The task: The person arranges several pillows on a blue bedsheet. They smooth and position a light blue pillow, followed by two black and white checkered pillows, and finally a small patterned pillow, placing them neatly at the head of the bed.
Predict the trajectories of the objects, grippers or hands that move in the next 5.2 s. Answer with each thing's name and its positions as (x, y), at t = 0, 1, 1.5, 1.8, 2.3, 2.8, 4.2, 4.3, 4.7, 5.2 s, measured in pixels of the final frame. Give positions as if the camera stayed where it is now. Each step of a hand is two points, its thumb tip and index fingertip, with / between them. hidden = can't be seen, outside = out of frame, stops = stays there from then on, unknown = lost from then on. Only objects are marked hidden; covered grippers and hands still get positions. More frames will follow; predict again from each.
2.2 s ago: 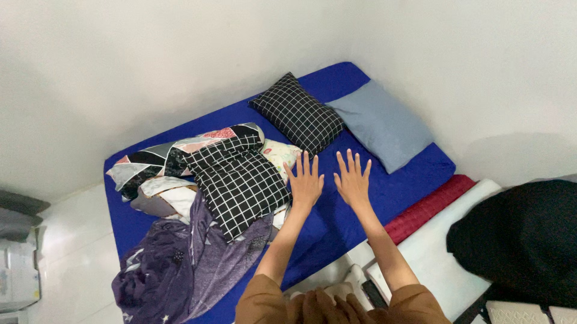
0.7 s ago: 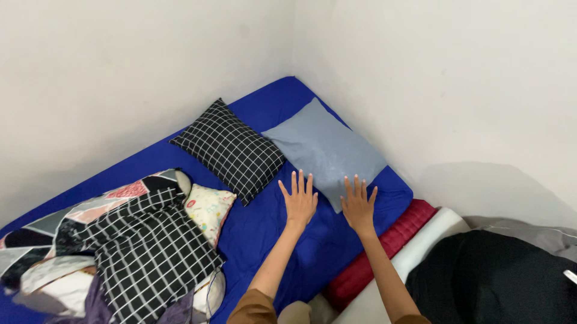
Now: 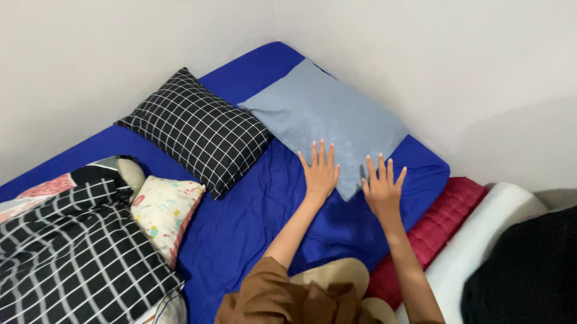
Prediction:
light blue pillow: (326, 121) (316, 128) (352, 201) (350, 213) (350, 213) (350, 213) (353, 214) (356, 215) (366, 214) (350, 235)
left hand: (337, 166)/(331, 145) (337, 168)/(340, 167) (396, 254)/(388, 247) (370, 189)/(366, 174) (369, 188)/(368, 170) (357, 186)/(354, 167) (320, 161)/(306, 160) (318, 160)/(309, 162) (275, 180)/(273, 172) (358, 197)/(355, 193)
right hand: (364, 180)/(369, 158) (341, 189)/(358, 170) (409, 277)/(416, 251) (395, 210)/(420, 199) (387, 199)/(405, 188) (379, 200)/(398, 187) (430, 234)/(444, 254) (446, 238)/(452, 250) (464, 283)/(475, 284) (383, 241)/(401, 228)

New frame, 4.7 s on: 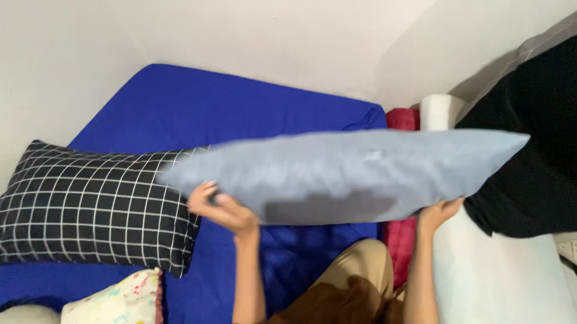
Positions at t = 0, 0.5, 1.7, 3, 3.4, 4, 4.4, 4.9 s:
light blue pillow: (338, 176) (340, 202) (342, 233) (355, 219) (348, 209) (343, 213) (355, 226) (357, 230)
left hand: (224, 193)/(215, 186) (325, 161)/(319, 158) (312, 225)/(298, 200) (384, 205)/(375, 179) (393, 191)/(382, 167) (426, 193)/(421, 166) (364, 196)/(351, 172) (315, 219)/(304, 197)
right hand: (445, 188)/(452, 184) (370, 192)/(380, 169) (320, 226)/(316, 199) (381, 195)/(393, 174) (431, 189)/(439, 171) (443, 186)/(453, 164) (380, 193)/(384, 175) (354, 211)/(356, 192)

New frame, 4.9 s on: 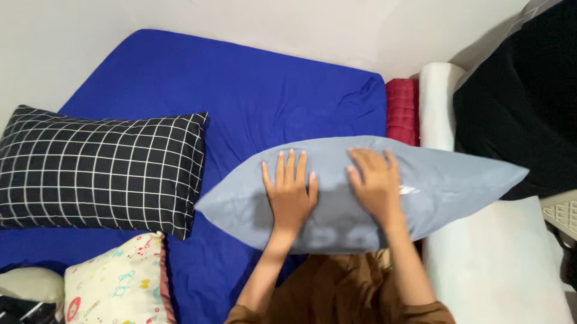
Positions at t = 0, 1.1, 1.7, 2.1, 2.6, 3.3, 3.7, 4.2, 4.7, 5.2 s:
light blue pillow: (352, 192) (319, 183) (319, 183) (319, 183) (319, 183) (315, 187) (314, 179) (335, 162) (316, 146) (303, 165)
left hand: (312, 176)/(301, 154) (294, 139)/(286, 126) (332, 164)/(324, 141) (323, 148)/(315, 128) (303, 150)/(296, 133) (284, 134)/(276, 133) (280, 118)/(276, 120) (315, 131)/(310, 133) (293, 159)/(286, 163) (273, 139)/(262, 119)
right hand: (350, 168)/(352, 149) (354, 147)/(362, 121) (347, 159)/(359, 139) (342, 147)/(350, 125) (317, 152)/(315, 135) (323, 132)/(327, 130) (342, 114)/(343, 117) (346, 108)/(355, 112) (346, 108)/(363, 112) (314, 123)/(316, 99)

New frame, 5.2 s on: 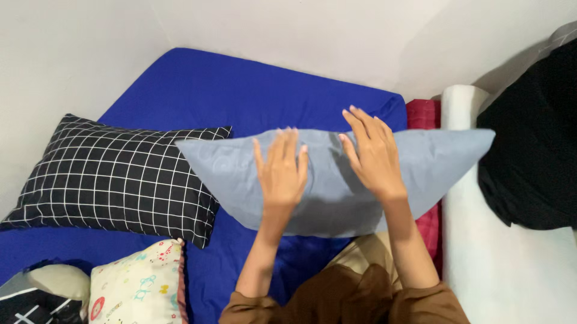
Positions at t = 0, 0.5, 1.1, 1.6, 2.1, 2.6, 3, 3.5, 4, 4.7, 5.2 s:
light blue pillow: (332, 178) (333, 187) (338, 178) (338, 176) (340, 188) (334, 210) (339, 175) (335, 144) (309, 115) (315, 120) (306, 131)
left hand: (303, 151)/(294, 132) (284, 158)/(270, 129) (341, 157)/(331, 128) (354, 166)/(346, 140) (319, 172)/(304, 151) (296, 215)/(282, 188) (273, 151)/(270, 146) (282, 123)/(282, 113) (308, 123)/(298, 96) (286, 126)/(277, 105) (261, 131)/(242, 114)
right hand: (345, 138)/(348, 115) (340, 161)/(345, 132) (371, 159)/(377, 138) (370, 170)/(378, 148) (344, 178)/(346, 158) (349, 222)/(358, 182) (417, 138)/(410, 116) (401, 119)/(398, 104) (306, 128)/(309, 99) (338, 110)/(341, 88) (342, 142)/(347, 122)

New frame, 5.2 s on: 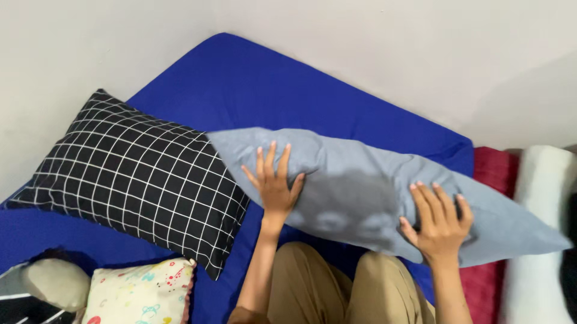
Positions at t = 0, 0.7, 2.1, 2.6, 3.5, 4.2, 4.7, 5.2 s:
light blue pillow: (365, 196) (354, 137) (284, 69) (244, 85) (238, 71) stops
black and white checkered pillow: (140, 180) (140, 180) (140, 180) (140, 180) (239, 176) (259, 183) (253, 178) (333, 194)
left hand: (304, 171)/(287, 147) (256, 145)/(250, 148) (248, 99)/(236, 101) (258, 119)/(234, 112) (298, 154)/(295, 153) (261, 144)/(245, 125) (264, 157)/(254, 142) (276, 156)/(273, 158)
right hand: (403, 209)/(415, 186) (386, 121)/(399, 107) (345, 56)/(355, 57) (299, 104)/(316, 92) (302, 121)/(296, 125) (295, 132)/(303, 110) (292, 139)/(290, 140) (364, 137)/(354, 141)

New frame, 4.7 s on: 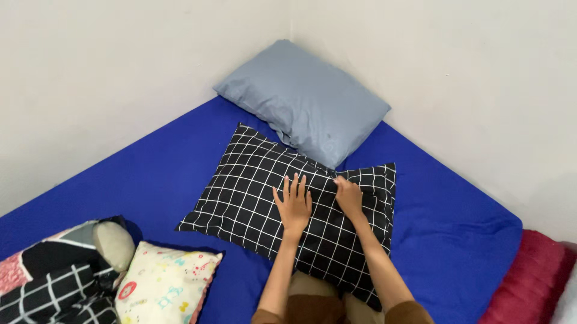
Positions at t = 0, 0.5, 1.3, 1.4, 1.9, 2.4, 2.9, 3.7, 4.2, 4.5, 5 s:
black and white checkered pillow: (293, 209) (377, 263) outside (342, 318) (342, 318) (342, 318) (342, 318) (341, 303) (366, 260) (347, 261) (342, 261)
left hand: (309, 191)/(303, 175) (329, 205)/(325, 205) (316, 264)/(309, 240) (315, 273)/(303, 248) (300, 284)/(284, 259) (350, 288)/(342, 259) (350, 267)/(340, 241) (299, 218)/(303, 220) (322, 309)/(322, 305) (337, 241)/(329, 223) (325, 233)/(314, 211)
right hand: (338, 180)/(336, 181) (416, 210)/(406, 209) (345, 276)/(351, 249) (348, 275)/(350, 250) (326, 298)/(326, 270) (371, 282)/(379, 258) (369, 276)/(377, 253) (391, 232)/(391, 236) (407, 317)/(407, 314) (365, 320)/(369, 286) (343, 239)/(351, 218)

